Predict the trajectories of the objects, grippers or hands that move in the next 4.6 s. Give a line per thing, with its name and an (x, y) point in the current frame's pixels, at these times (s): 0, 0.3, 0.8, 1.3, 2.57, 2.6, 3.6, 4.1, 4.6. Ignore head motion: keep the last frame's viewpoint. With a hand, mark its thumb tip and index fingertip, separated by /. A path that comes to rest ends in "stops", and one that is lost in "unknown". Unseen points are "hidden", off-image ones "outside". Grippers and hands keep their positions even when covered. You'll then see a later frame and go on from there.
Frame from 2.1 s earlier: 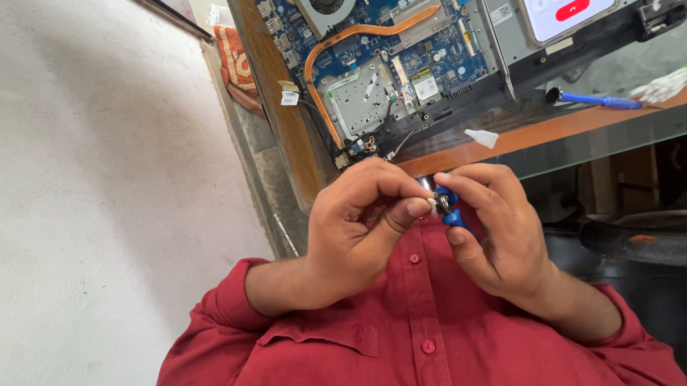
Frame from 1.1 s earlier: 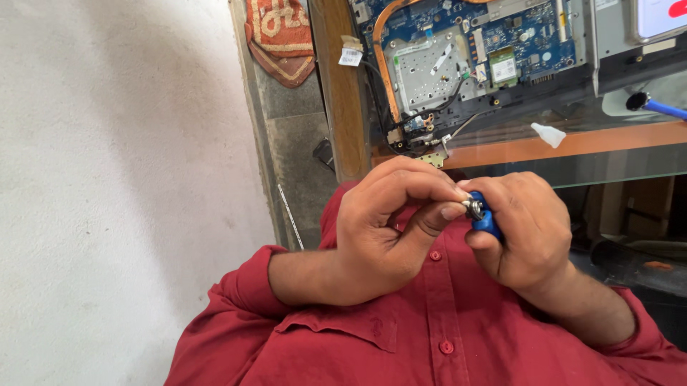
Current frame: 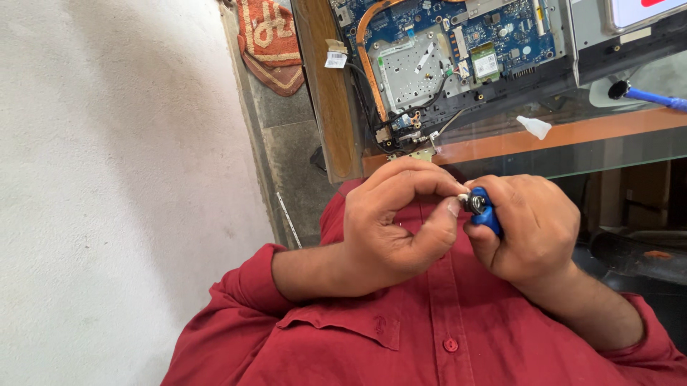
blue-handled wire cutters: (482, 209) (478, 210) (473, 211) (498, 202) (455, 178) (453, 178) (454, 171) stops
small white cotton piece: (463, 198) (454, 198) (426, 195) (398, 193) (393, 198) (394, 197) (421, 221) (385, 238) hidden
left hand: (447, 201)/(451, 195) (444, 201)/(440, 192) (437, 202)/(428, 182) (388, 190)/(386, 182) (381, 196)/(381, 191) (381, 195)/(381, 190) (409, 224)/(407, 211) (386, 241)/(387, 229) (413, 244)/(416, 228)
right hand: (463, 214)/(474, 182) (455, 209)/(477, 178) (452, 218)/(479, 181) (479, 208)/(488, 183) (437, 194)/(451, 154) (434, 192)/(447, 153) (441, 217)/(433, 212) (447, 235)/(455, 230) (426, 236)/(434, 229)

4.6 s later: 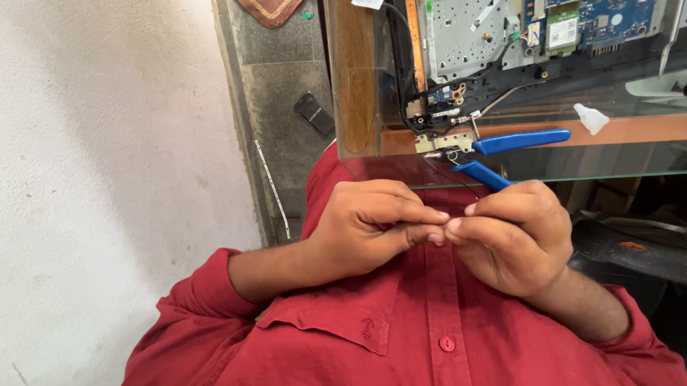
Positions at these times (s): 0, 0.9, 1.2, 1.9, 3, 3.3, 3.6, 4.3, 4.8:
blue-handled wire cutters: (492, 157) (479, 165) (490, 171) (495, 150) stops
small white cotton piece: hidden hidden (427, 173) (461, 210) (454, 215) (531, 204) (575, 178) (654, 208) (596, 188)
left hand: (435, 237)/(440, 220) (425, 170)/(418, 161) (420, 171)/(410, 170) (461, 212)/(443, 200) (446, 224)/(440, 207) (421, 218)/(419, 200) (389, 221)/(386, 211) (468, 146)/(484, 125) (461, 148)/(475, 119)
right hand: (446, 226)/(461, 223) (467, 184)/(486, 142) (480, 183)/(496, 149) (478, 220)/(492, 199) (461, 214)/(469, 211) (533, 193)/(539, 200) (589, 173)/(589, 186) (661, 203)/(669, 205) (598, 187)/(611, 185)

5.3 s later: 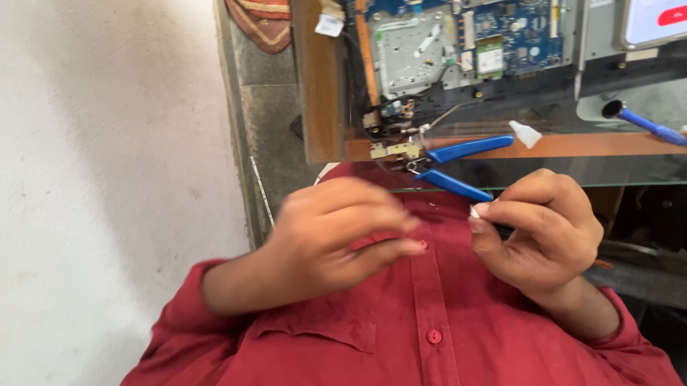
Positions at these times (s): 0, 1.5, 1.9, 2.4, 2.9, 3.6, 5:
small white cotton piece: (474, 212) (409, 202) (417, 211) (415, 212) (377, 159) (379, 149) (379, 132)
slim metal scalpel handle: (583, 45) (583, 45) (583, 45) (583, 45) (583, 45) (583, 45) (458, 180)
left hand: (406, 255)/(398, 227) (389, 220)/(398, 198) (391, 203)/(387, 182) (407, 221)/(404, 204) (373, 166)/(363, 158) (365, 154)/(359, 148) (373, 146)/(369, 140)
right hand: (470, 206)/(486, 203) (419, 223)/(418, 208) (428, 212)/(429, 204) (430, 218)/(432, 211) (450, 206)/(453, 190) (482, 171)/(493, 165) (414, 170)/(457, 164)

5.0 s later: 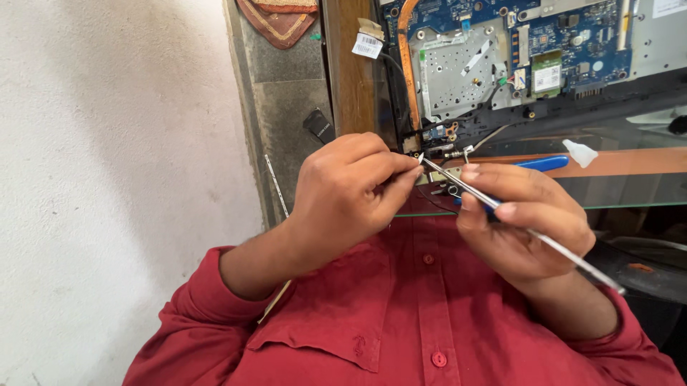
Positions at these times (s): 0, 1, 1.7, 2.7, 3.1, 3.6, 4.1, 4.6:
left hand: (414, 172)/(410, 166) (422, 168)/(413, 172) (412, 165)/(403, 165) (417, 160)/(400, 165) (417, 161)/(398, 160) (413, 161)/(400, 149) (406, 156)/(402, 147) (408, 158)/(402, 146)
right hand: (460, 196)/(516, 199) (459, 196)/(515, 194) (455, 192)/(502, 194) (464, 187)/(516, 193) (462, 187)/(510, 192) (481, 181)/(520, 189) (464, 190)/(509, 196) (462, 191)/(509, 196)

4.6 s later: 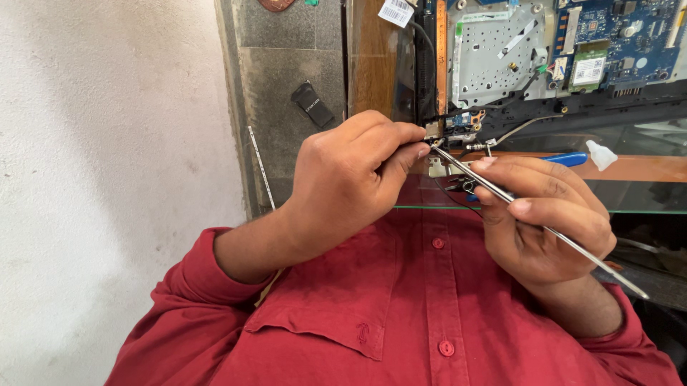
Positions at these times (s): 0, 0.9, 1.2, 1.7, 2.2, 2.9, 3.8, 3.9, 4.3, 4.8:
slim metal scalpel handle: (539, 223) (539, 220) (553, 208) (578, 204) (556, 214) (545, 212) (557, 205) (564, 203) (543, 219) (528, 219)
left hand: (422, 146)/(417, 132) (427, 150)/(412, 148) (429, 148)/(414, 146) (431, 148)/(413, 148) (434, 146)/(411, 145) (434, 146)/(412, 147) (435, 150)/(414, 148) (435, 150)/(414, 148) (427, 146)/(414, 146) (427, 147)/(410, 144)
right hand: (475, 186)/(532, 196) (480, 186)/(540, 193) (487, 183)/(552, 183) (506, 178)/(579, 187) (492, 179)/(560, 197) (487, 179)/(553, 196) (497, 175)/(566, 190) (502, 175)/(572, 190) (485, 186)/(551, 201) (474, 185)/(531, 202)

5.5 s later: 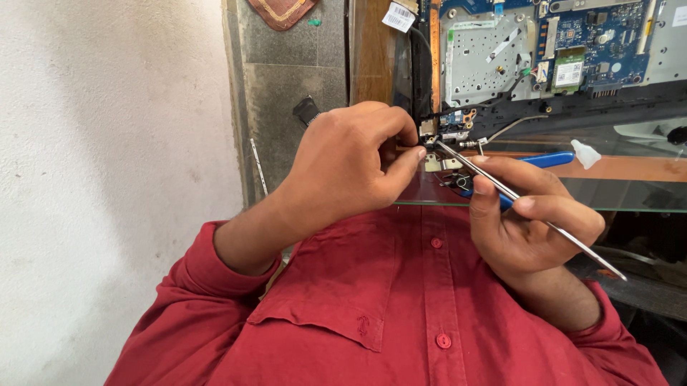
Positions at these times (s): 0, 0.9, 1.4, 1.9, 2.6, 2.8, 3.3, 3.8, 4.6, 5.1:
slim metal scalpel handle: (531, 211) (516, 218) (518, 209) (571, 221) (569, 269) (572, 278) (545, 295) (513, 318) (539, 281) hidden
left hand: (420, 153)/(404, 145) (420, 149)/(405, 148) (422, 148)/(405, 147) (424, 144)/(404, 145) (453, 233)/(467, 206) (463, 249)/(460, 234) (462, 280)/(440, 259) (441, 249)/(425, 261) (439, 290)/(414, 273) (400, 273)/(377, 272)
right hand: (478, 179)/(538, 194) (467, 188)/(524, 201) (463, 179)/(523, 192) (515, 188)/(583, 208) (495, 249)/(568, 250) (494, 272)/(554, 247) (508, 318)/(489, 273) (453, 302)/(474, 296) (506, 289)/(492, 278) outside

